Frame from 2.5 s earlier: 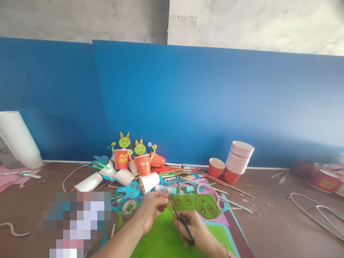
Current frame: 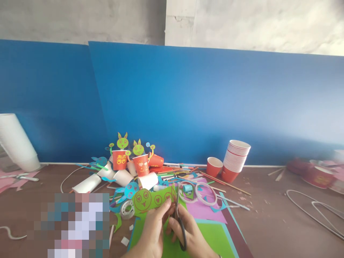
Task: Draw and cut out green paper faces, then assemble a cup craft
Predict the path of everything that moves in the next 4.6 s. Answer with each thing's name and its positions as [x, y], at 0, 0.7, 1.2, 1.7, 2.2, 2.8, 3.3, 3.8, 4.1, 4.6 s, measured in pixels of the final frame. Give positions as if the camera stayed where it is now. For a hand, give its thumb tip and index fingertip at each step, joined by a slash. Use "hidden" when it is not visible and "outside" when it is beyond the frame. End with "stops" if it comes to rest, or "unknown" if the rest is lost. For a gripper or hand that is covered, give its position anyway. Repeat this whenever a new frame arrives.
green paper strip with drawn face and hearts: [155, 199] [155, 200] [155, 199] [155, 198] [154, 197] [155, 194] [155, 191] [157, 191] [157, 191] [154, 189]
left hand: [172, 198]/[175, 207] [172, 199]/[176, 209] [173, 199]/[177, 206] [171, 198]/[173, 203] [171, 198]/[172, 202] [169, 196]/[170, 203] [170, 197]/[170, 201] [172, 198]/[174, 200] [172, 199]/[173, 200] [168, 195]/[171, 194]
right hand: [168, 218]/[168, 218] [169, 218]/[169, 219] [170, 216]/[171, 222] [171, 214]/[172, 222] [171, 213]/[173, 221] [168, 214]/[173, 222] [170, 212]/[174, 219] [171, 210]/[174, 216] stops

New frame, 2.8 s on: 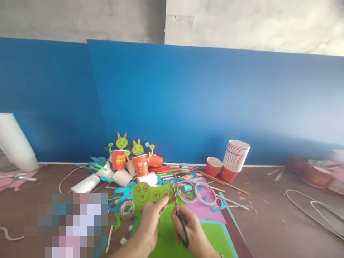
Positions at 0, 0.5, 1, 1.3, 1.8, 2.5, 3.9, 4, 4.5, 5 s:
green paper strip with drawn face and hearts: [154, 193] [155, 191] [156, 191] [156, 191] [153, 189] [169, 174] [170, 175] [172, 175] [178, 180] [180, 182]
left hand: [168, 196]/[170, 203] [169, 197]/[170, 201] [172, 198]/[173, 200] [171, 199]/[172, 200] [168, 195]/[170, 194] [164, 190]/[167, 191] [165, 191]/[167, 190] [165, 190]/[167, 189] [164, 189]/[163, 191] [165, 190]/[164, 189]
right hand: [167, 214]/[173, 222] [169, 212]/[173, 219] [170, 210]/[173, 216] [171, 210]/[173, 216] [170, 210]/[174, 216] [168, 217]/[171, 220] [167, 219]/[171, 222] [167, 219]/[171, 223] stops

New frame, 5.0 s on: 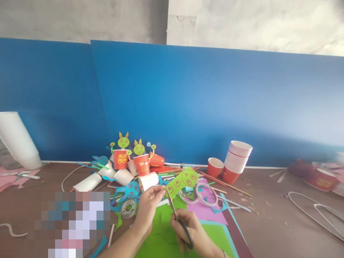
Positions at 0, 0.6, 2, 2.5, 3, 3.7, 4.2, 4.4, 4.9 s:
green paper strip with drawn face and hearts: [181, 182] [182, 184] [184, 185] [186, 186] [186, 187] [187, 189] stops
left hand: [166, 190]/[165, 189] [167, 192]/[166, 191] [169, 195]/[168, 193] [169, 195]/[168, 193] [169, 194]/[163, 189] [169, 195]/[163, 189] stops

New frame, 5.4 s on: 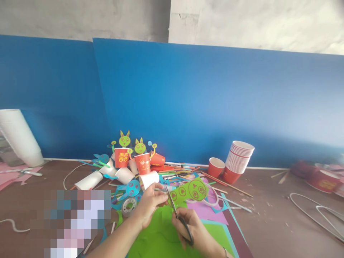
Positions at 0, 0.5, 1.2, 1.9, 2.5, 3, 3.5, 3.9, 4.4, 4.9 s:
black-handled scissors: [177, 216] [178, 218] [178, 241] [186, 227] [175, 201] stops
green paper strip with drawn face and hearts: [188, 192] [188, 195] [171, 184] [157, 175] [155, 189] [156, 191] [158, 193] [158, 193] [156, 189] [155, 186]
left hand: [169, 196]/[163, 189] [168, 198]/[164, 190] [160, 215]/[165, 211] [166, 179]/[160, 187] [168, 189]/[170, 191] [170, 190]/[172, 191] [168, 192]/[172, 194] [169, 191]/[172, 192] [167, 190]/[167, 190] [167, 187]/[166, 190]
right hand: [169, 220]/[173, 227] [169, 222]/[174, 228] [181, 253]/[178, 257] [190, 249]/[182, 241] [167, 199]/[166, 204] [168, 200]/[167, 206] [168, 201]/[168, 205] [167, 202]/[168, 206] [169, 198]/[170, 208] [169, 198]/[169, 209]

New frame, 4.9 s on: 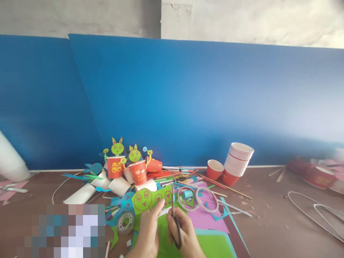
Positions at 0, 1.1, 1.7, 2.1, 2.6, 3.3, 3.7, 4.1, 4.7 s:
green paper strip with drawn face and hearts: [152, 199] [151, 193] [151, 189] [151, 187] [155, 186] [156, 184] [157, 183] [159, 181] [161, 181]
left hand: [165, 199]/[164, 202] [164, 196]/[161, 201] [162, 194]/[159, 196] [167, 197]/[165, 192] [169, 199]/[166, 192] [168, 198]/[167, 189] [169, 197]/[168, 190] [168, 197]/[166, 186] [169, 198]/[172, 197]

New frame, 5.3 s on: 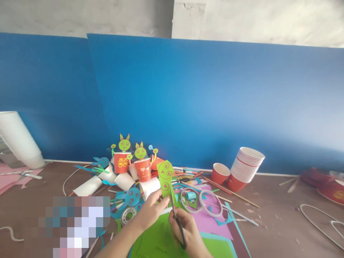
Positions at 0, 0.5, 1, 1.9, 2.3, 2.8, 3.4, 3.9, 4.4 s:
green paper strip with drawn face and hearts: [167, 180] [167, 181] [172, 180] [175, 183] [177, 182] [180, 187] [183, 188] [186, 195] [186, 200]
left hand: [172, 197]/[177, 194] [170, 199]/[175, 195] [171, 198]/[172, 203] [172, 200]/[176, 202] [169, 198]/[170, 204] [170, 201]/[171, 207] [170, 198]/[171, 206] [170, 200]/[167, 210] [168, 200]/[163, 210]
right hand: [166, 217]/[170, 222] [165, 219]/[170, 225] [167, 217]/[170, 222] [169, 216]/[172, 208] [168, 216]/[172, 208] [169, 217]/[172, 208] [169, 216]/[172, 208] [168, 216]/[172, 209] [166, 218]/[170, 211]

